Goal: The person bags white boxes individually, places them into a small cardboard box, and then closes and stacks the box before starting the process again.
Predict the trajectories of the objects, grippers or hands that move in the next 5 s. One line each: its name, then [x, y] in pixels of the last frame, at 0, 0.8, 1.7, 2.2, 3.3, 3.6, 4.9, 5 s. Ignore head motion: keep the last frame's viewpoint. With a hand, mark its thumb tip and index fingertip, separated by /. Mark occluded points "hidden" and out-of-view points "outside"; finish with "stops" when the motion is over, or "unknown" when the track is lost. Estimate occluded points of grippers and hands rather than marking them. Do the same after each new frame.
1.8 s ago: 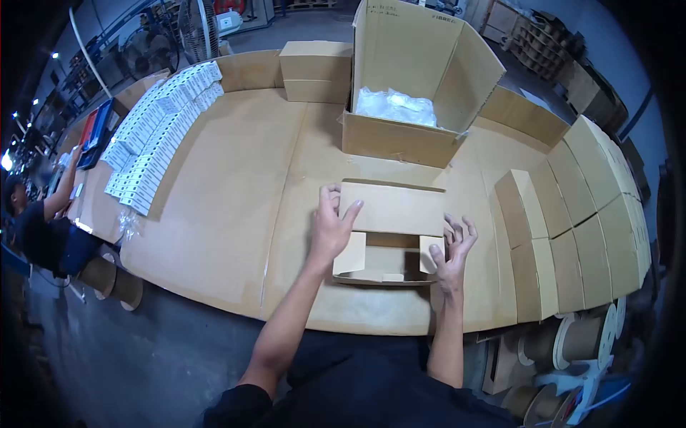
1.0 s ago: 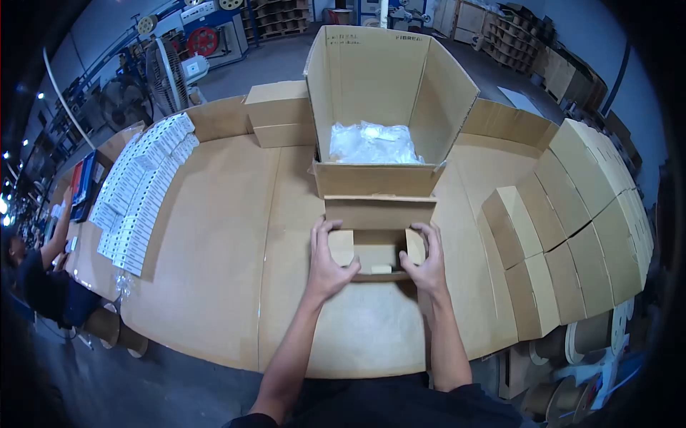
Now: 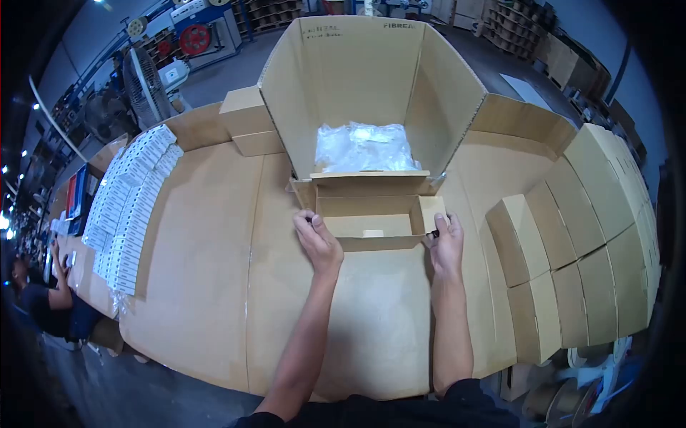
small brown cardboard box: [370, 217] [365, 237] stops
small white product box: hidden hidden hidden [128, 176] [315, 191] [407, 82] stops
left hand: [313, 216]/[313, 217] [327, 235]/[311, 226] [128, 213]/[117, 201] [121, 187]/[118, 173] [301, 231]/[297, 211] [358, 121]/[361, 116] [341, 88]/[331, 88] [349, 83]/[335, 83]
right hand: [438, 214]/[434, 206] [450, 211]/[457, 203] [147, 197]/[134, 177] [138, 171]/[124, 155] [328, 199]/[315, 205] [405, 98]/[392, 92] [398, 86]/[395, 91] [401, 89]/[397, 93]

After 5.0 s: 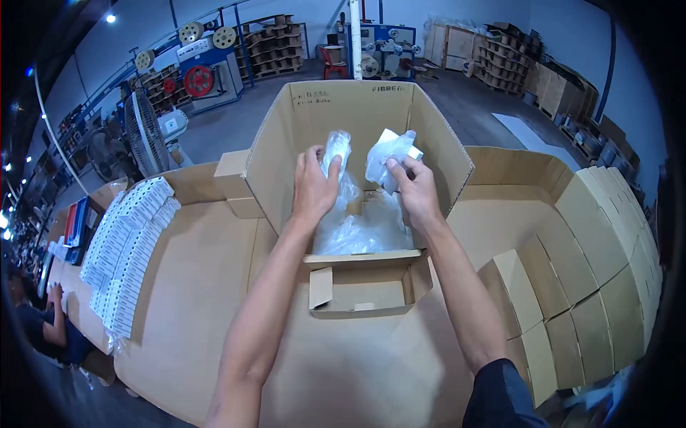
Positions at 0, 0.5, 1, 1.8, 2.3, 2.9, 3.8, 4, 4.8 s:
small white product box: [399, 154] [370, 265] [330, 390] [324, 381] [326, 385] [349, 377] [356, 360] [314, 372] [309, 382]
clear plastic bag: [386, 158] [332, 275] [300, 390] [291, 384] [311, 392] [314, 368] [313, 387] [313, 393] [311, 400]
left hand: [335, 157]/[323, 156] [288, 265]/[302, 278] [276, 387]/[285, 376] [248, 375]/[253, 364] [300, 386]/[289, 387] [299, 376]/[287, 361] [314, 400]/[300, 381] [314, 401]/[300, 382] [296, 395]/[301, 378]
right hand: [387, 162]/[383, 165] [367, 288]/[363, 291] [314, 403]/[316, 395] [310, 400]/[316, 396] [318, 402]/[323, 397] [342, 393]/[344, 390] [372, 374]/[396, 362] [337, 382]/[359, 373] [318, 373]/[329, 365]

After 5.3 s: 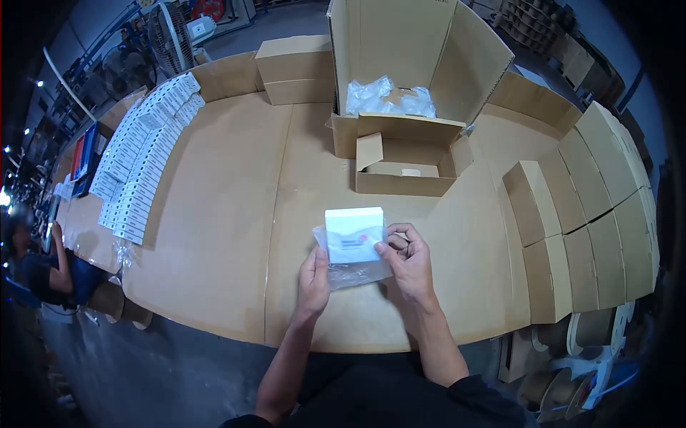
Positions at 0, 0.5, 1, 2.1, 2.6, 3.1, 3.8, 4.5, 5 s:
small white product box: [355, 235] [354, 245] [355, 259] [363, 249] [363, 256] [374, 252] [443, 150] [446, 161] [444, 160]
clear plastic bag: [353, 262] [354, 258] [353, 256] [360, 246] [361, 256] [371, 254] [441, 149] [444, 161] [442, 161]
left hand: [320, 249]/[337, 242] [319, 249]/[320, 240] [316, 244]/[316, 242] [336, 240]/[345, 240] [327, 241]/[331, 227] [363, 258]/[364, 239] [379, 204]/[368, 167] [375, 206]/[365, 169] [372, 205]/[365, 169]
right hand: [375, 245]/[383, 233] [378, 249]/[383, 241] [378, 255]/[386, 228] [378, 266]/[376, 252] [374, 265]/[375, 248] [394, 260]/[391, 246] [451, 170]/[456, 161] [453, 169]/[455, 169] [456, 170]/[456, 168]

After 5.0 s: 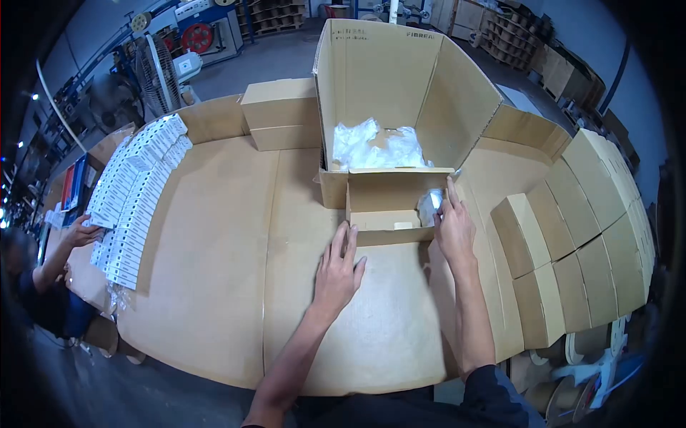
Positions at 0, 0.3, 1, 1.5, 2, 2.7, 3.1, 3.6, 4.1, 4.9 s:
small white product box: hidden hidden hidden hidden [139, 160] [161, 178] [363, 158] [434, 106] [446, 109] [388, 305]
clear plastic bag: hidden hidden hidden hidden hidden hidden hidden [370, 156] [397, 116] [339, 301]
left hand: [362, 259]/[355, 226] [362, 257]/[355, 225] [203, 273]/[193, 255] [136, 196]/[126, 178] [130, 170]/[129, 154] [160, 199]/[154, 186] [331, 195]/[334, 180] [366, 159]/[357, 146] [381, 112]/[376, 114] [308, 299]/[313, 283]
right hand: [444, 216]/[444, 214] [443, 217]/[444, 206] [262, 214]/[255, 199] [162, 176]/[153, 160] [153, 156]/[141, 148] [172, 182]/[173, 163] [370, 165]/[358, 166] [430, 116]/[424, 112] [428, 127]/[432, 102] [378, 319]/[374, 323]

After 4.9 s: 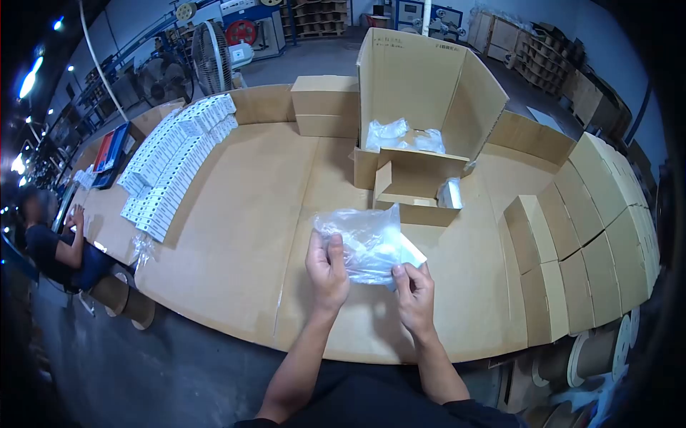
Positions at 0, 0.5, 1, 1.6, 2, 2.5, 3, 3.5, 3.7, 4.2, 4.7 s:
small white product box: [403, 257] [396, 247] [400, 251] [392, 275] [405, 270] [414, 254] [396, 229] [373, 233] [363, 235] [364, 241] [371, 249]
clear plastic bag: [361, 245] [358, 266] [371, 272] [361, 271] [362, 267] [362, 263] [365, 276] [368, 276] [364, 274] [362, 276] [364, 271]
left hand: [336, 235]/[341, 225] [311, 251]/[317, 258] [362, 262]/[357, 255] [346, 246]/[341, 252] [318, 224]/[309, 226] [363, 275]/[354, 256] [362, 287]/[354, 267] [364, 282]/[351, 262] [363, 279]/[352, 258] [345, 264]/[348, 251] [341, 258]/[350, 251]
right hand: [393, 267]/[389, 275] [386, 264]/[381, 268] [387, 269]/[385, 271] [384, 289]/[384, 289] [398, 281]/[395, 283] [407, 269]/[406, 257] [411, 239]/[421, 217] [398, 241]/[382, 233] [385, 232]/[370, 228] [386, 235]/[371, 232] [396, 256]/[395, 252]

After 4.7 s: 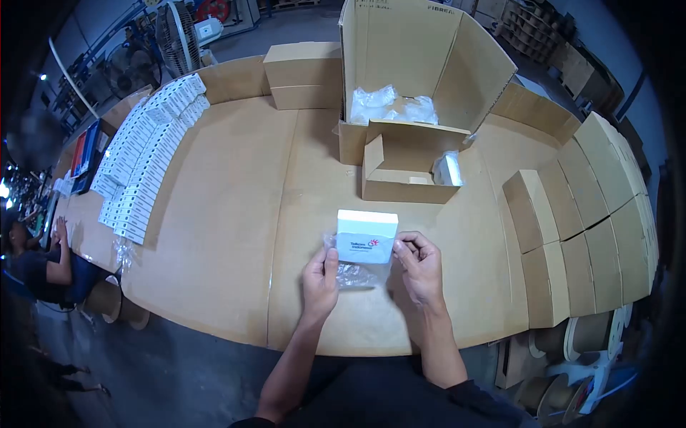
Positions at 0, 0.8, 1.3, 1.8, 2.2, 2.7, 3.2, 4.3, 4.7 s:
small white product box: [366, 238] [374, 252] [365, 250] [369, 255] [374, 256] [430, 188] [447, 159] [448, 172] [448, 172]
clear plastic bag: [359, 263] [366, 252] [363, 247] [365, 254] [371, 257] [428, 185] [445, 158] [449, 172] [449, 172]
left hand: [332, 250]/[341, 239] [358, 252]/[359, 235] [340, 243]/[350, 240] [337, 237]/[343, 239] [362, 262]/[366, 245] [377, 230]/[368, 182] [367, 223]/[372, 181] [260, 205]/[250, 169] [162, 164]/[159, 150]
right hand: [394, 245]/[392, 240] [379, 259]/[381, 236] [414, 229]/[409, 223] [386, 260]/[384, 242] [392, 260]/[392, 243] [450, 211]/[456, 205] [454, 177]/[458, 171] [377, 164]/[376, 144] [211, 148]/[202, 136]

